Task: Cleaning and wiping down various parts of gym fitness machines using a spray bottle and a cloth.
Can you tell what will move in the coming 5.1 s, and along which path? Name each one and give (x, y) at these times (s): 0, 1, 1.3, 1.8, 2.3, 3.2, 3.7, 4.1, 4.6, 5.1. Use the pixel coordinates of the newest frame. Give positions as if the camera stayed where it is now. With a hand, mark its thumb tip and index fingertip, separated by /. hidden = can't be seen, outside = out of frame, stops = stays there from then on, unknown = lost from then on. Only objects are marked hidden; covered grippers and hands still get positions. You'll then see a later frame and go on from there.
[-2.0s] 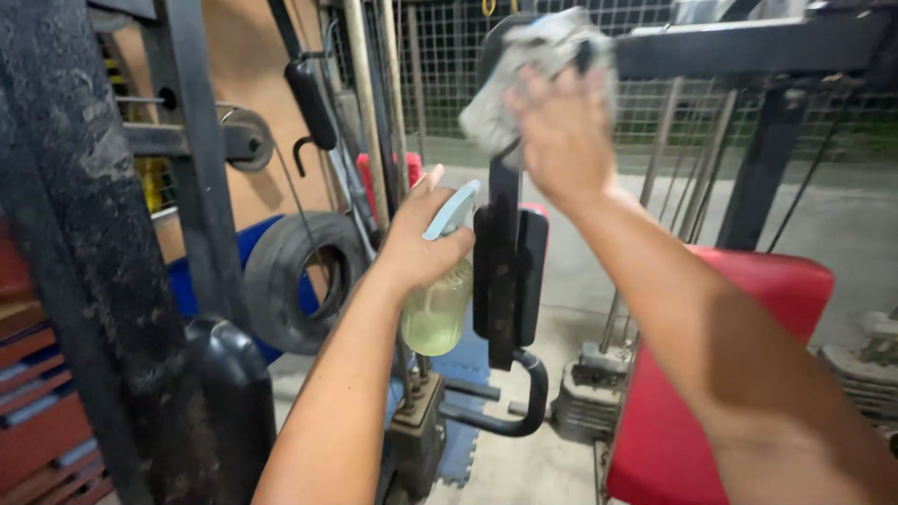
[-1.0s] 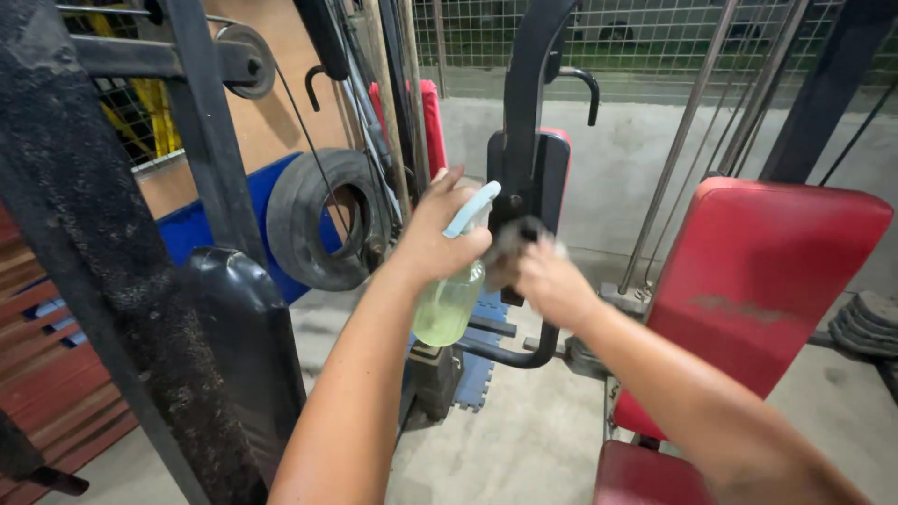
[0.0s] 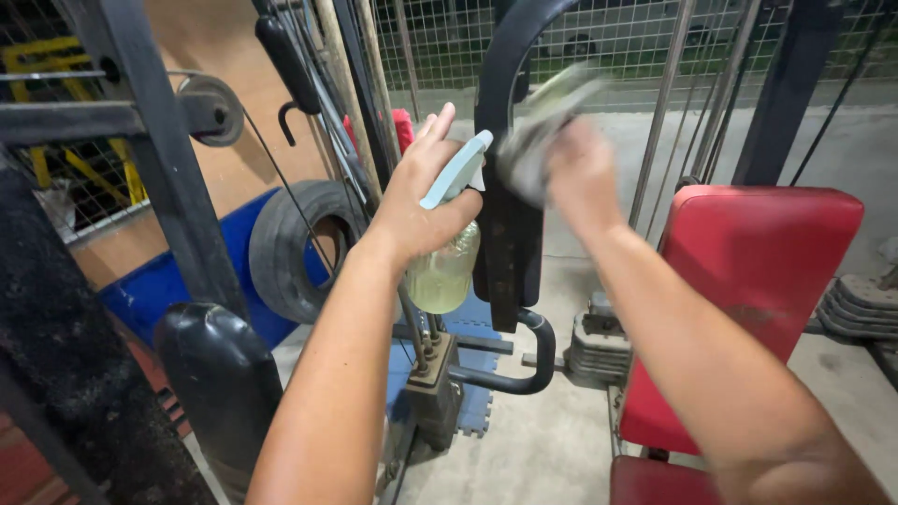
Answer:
spray bottle with light blue trigger: (445, 248) (442, 244) (434, 259) (428, 273) (436, 300) (455, 373) (469, 380) (475, 407) (460, 440) (432, 450)
grey cleaning cloth: (544, 129) (526, 80) (505, 213) (567, 7) (494, 214) (527, 219) (533, 310) (545, 344) (538, 345) (495, 460)
left hand: (469, 197)/(475, 161) (463, 190)/(464, 149) (452, 198)/(456, 159) (435, 221)/(433, 189) (443, 250)/(440, 221) (471, 323)/(466, 286) (481, 331)/(485, 308) (493, 357)/(492, 328) (487, 397)/(488, 374) (461, 404)/(457, 372)
right hand: (560, 139)/(556, 127) (493, 101)/(494, 94) (525, 235)/(515, 221) (518, 56)/(545, 24) (492, 274)/(487, 238) (522, 263)/(509, 242) (534, 339)/(529, 310) (528, 368)/(545, 339) (517, 363)/(530, 343) (498, 450)/(493, 445)

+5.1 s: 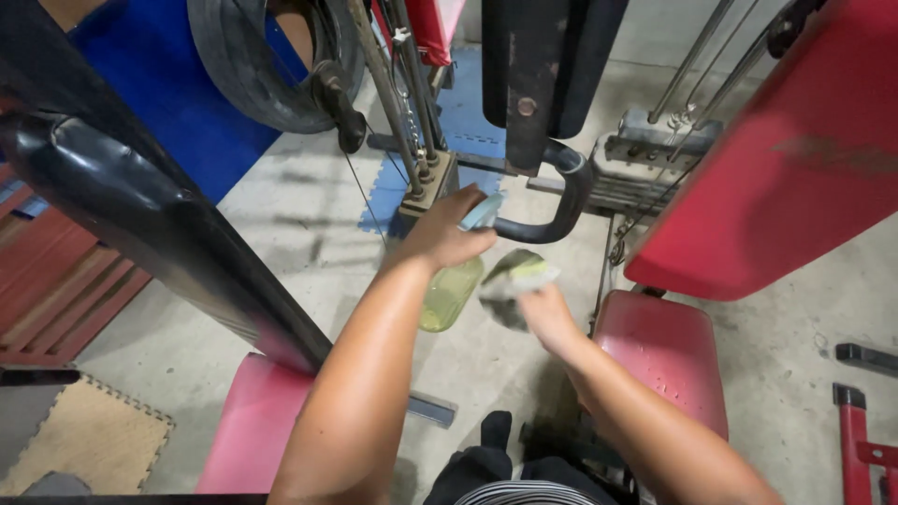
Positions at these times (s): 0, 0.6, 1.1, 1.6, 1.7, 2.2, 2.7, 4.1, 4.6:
spray bottle with light blue trigger: (455, 275) (410, 279) (411, 276) (494, 268) (503, 276) (523, 332) (593, 421) (596, 385) (602, 381)
grey cleaning cloth: (515, 285) (448, 225) (465, 225) (597, 130) (586, 133) (544, 247) (639, 400) (636, 314) (625, 381)
left hand: (492, 232)/(489, 194) (424, 239)/(426, 212) (436, 234)/(434, 209) (519, 225)/(513, 207) (525, 230)/(516, 208) (521, 286)/(509, 272) (609, 399)/(607, 373) (608, 375)/(608, 356) (616, 368)/(610, 346)
right hand: (520, 276)/(515, 270) (468, 226)/(462, 204) (487, 247)/(473, 227) (617, 183)/(610, 127) (574, 177)/(598, 120) (536, 248)/(541, 236) (641, 420)/(654, 391) (616, 334)/(612, 314) (620, 414)/(602, 392)

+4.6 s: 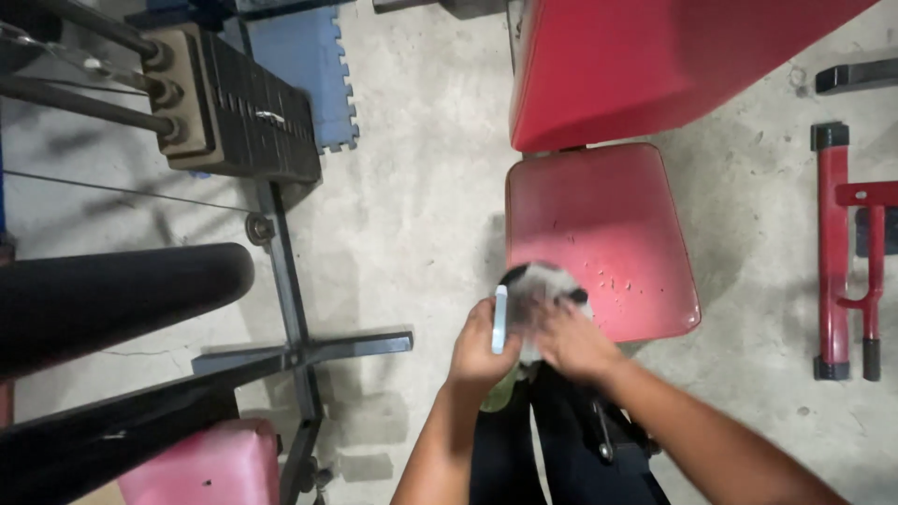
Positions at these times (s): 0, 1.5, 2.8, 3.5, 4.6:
spray bottle with light blue trigger: (500, 362) (597, 372) (554, 438) (550, 466) (616, 384)
grey cleaning cloth: (542, 299) (670, 284) (567, 248) (698, 316) (650, 197)
left hand: (513, 333)/(498, 297) (623, 340)/(608, 314) (557, 394)/(531, 360) (563, 426)/(545, 397) (619, 343)/(602, 327)
right hand: (546, 349)/(519, 327) (646, 325)/(653, 291) (551, 292)/(544, 252) (716, 344)/(710, 319) (640, 239)/(623, 207)

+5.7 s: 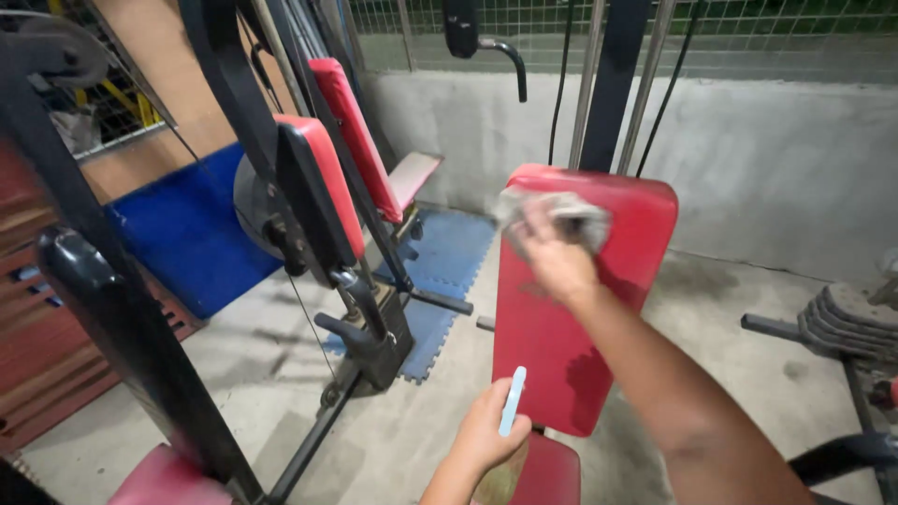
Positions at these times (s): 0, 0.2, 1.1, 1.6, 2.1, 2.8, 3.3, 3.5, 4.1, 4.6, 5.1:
spray bottle with light blue trigger: (505, 452) (517, 419) (497, 285) (491, 307) (497, 295) (470, 359) (465, 338) (461, 337) (485, 343) (513, 346) (514, 351)
grey cleaning cloth: (556, 222) (553, 229) (518, 184) (508, 186) (605, 207) (516, 238) (524, 308) (506, 236) (564, 213) (552, 257) (584, 322)
left hand: (522, 416)/(518, 384) (534, 384)/(527, 353) (527, 281)/(521, 257) (534, 286)/(531, 273) (527, 295)/(525, 279) (488, 338)/(481, 324) (477, 314)/(475, 287) (472, 317)/(471, 290) (501, 323)/(500, 295) (528, 324)/(526, 295) (531, 333)/(530, 306)
right hand: (540, 255)/(517, 221) (557, 261)/(528, 232) (525, 207)/(517, 170) (493, 203)/(484, 174) (595, 216)/(592, 186) (522, 249)/(502, 230) (524, 335)/(501, 315) (521, 265)/(494, 240) (558, 237)/(549, 210) (560, 281)/(536, 260) (569, 360)/(555, 333)

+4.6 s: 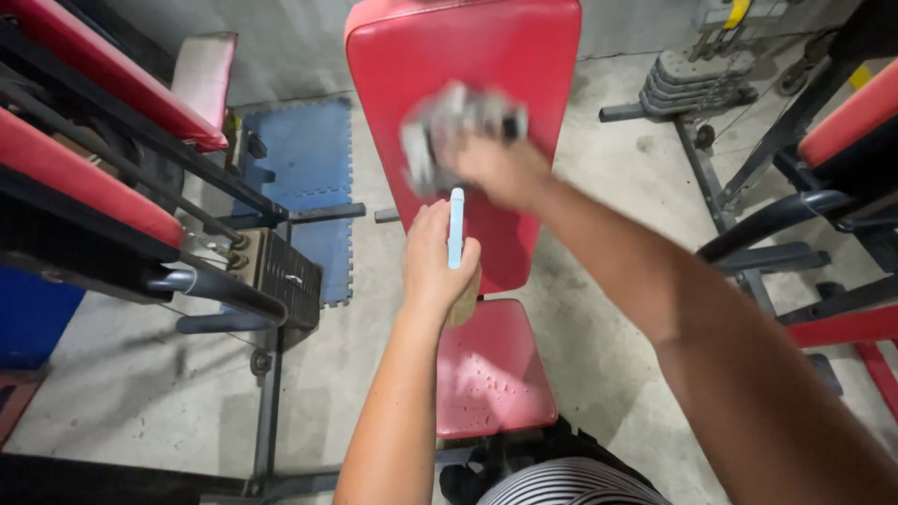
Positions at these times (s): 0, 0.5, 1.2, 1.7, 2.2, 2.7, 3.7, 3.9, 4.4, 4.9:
spray bottle with light blue trigger: (460, 271) (461, 272) (472, 293) (456, 308) (464, 310) (460, 309) (481, 320) (480, 323) (481, 331) (466, 326)
grey cleaning cloth: (456, 135) (509, 193) (524, 209) (449, 189) (531, 205) (435, 224) (532, 245) (470, 255) (527, 259) (468, 278)
left hand: (466, 238)/(450, 203) (471, 244)/(458, 212) (486, 267)/(471, 231) (466, 287)/(447, 255) (463, 288)/(439, 266) (462, 289)/(437, 273) (478, 300)/(456, 282) (478, 304)/(457, 285) (481, 314)/(460, 297) (468, 312)/(447, 295)
right hand: (476, 162)/(438, 146) (508, 240)/(484, 217) (522, 261)/(500, 231) (445, 231)/(416, 204) (542, 232)/(508, 222) (456, 255)/(432, 244) (540, 266)/(514, 257) (478, 281)/(459, 271) (537, 282)/(518, 276) (481, 298)/(465, 288)

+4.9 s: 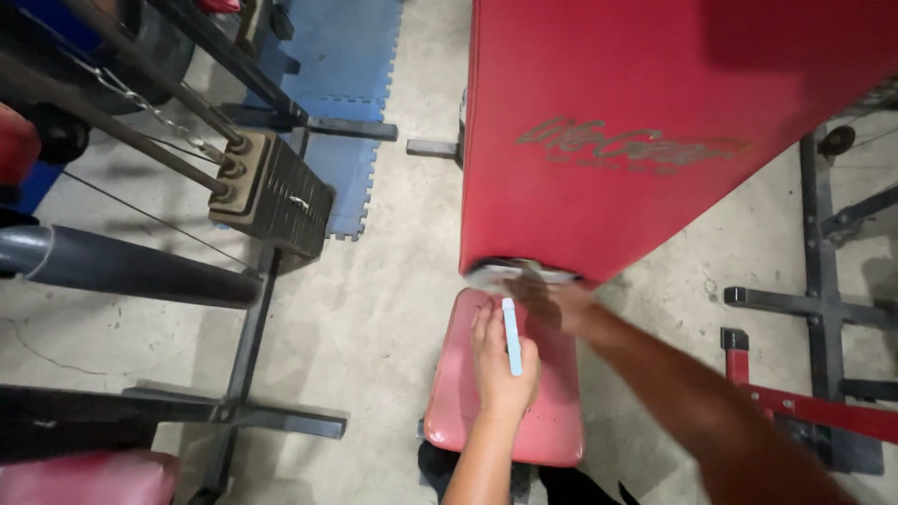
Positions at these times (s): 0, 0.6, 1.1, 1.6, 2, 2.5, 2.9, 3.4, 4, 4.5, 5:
spray bottle with light blue trigger: (516, 359) (512, 369) (527, 361) (495, 368) (545, 371) (574, 349) (577, 366) (642, 321) (726, 368) (625, 407) (545, 483)
grey cleaning cloth: (516, 275) (477, 278) (610, 301) (475, 260) (694, 281) (621, 240) (608, 270) outside outside outside (868, 82)
left hand: (522, 342)/(497, 310) (515, 347)/(490, 317) (534, 335)/(523, 306) (494, 332)/(471, 303) (546, 339)/(537, 319) (581, 319)/(563, 285) (586, 336)/(570, 301) (651, 291)/(634, 265) (767, 302)/(740, 238) (655, 328)/(640, 237) (563, 425)/(536, 359)
right hand: (528, 303)/(510, 286) (513, 305)/(497, 291) (622, 336)/(597, 312) (483, 297)/(464, 273) (703, 327)/(660, 296) (597, 271)/(602, 253) (608, 294)/(602, 281) (768, 87)/(796, 80) outside outside (789, 149)/(810, 68)

